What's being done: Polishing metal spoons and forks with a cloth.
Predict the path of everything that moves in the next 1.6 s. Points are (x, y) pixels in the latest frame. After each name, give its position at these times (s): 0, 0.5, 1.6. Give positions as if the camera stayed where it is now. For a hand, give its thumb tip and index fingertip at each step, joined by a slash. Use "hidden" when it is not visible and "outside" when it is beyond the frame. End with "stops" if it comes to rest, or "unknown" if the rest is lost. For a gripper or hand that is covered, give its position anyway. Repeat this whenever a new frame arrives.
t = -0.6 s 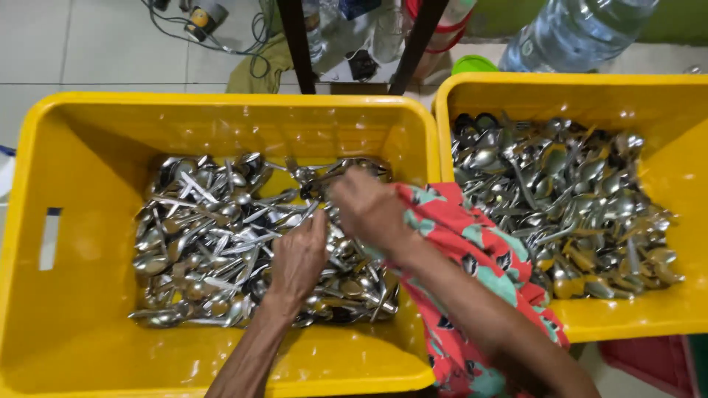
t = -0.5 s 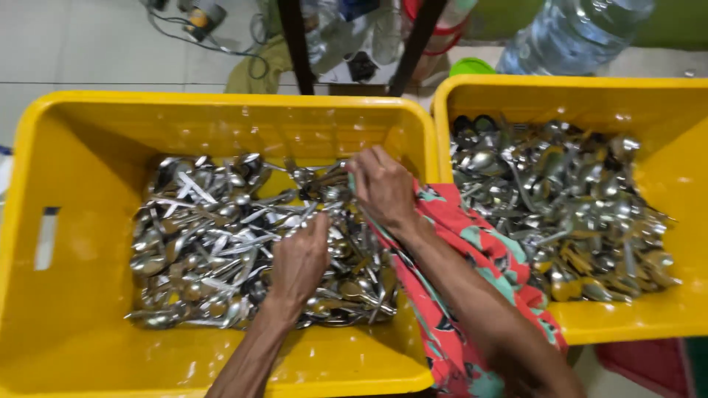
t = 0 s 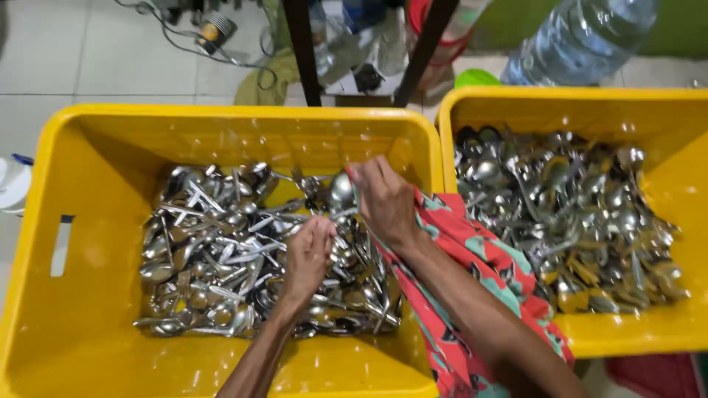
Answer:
metal spoon: (336, 201) (343, 204) (326, 178)
left hand: (322, 222)/(335, 235) (327, 227)/(337, 240) (341, 209)/(342, 204)
right hand: (350, 175)/(351, 179) (361, 168)/(361, 171) (375, 182)/(366, 184)

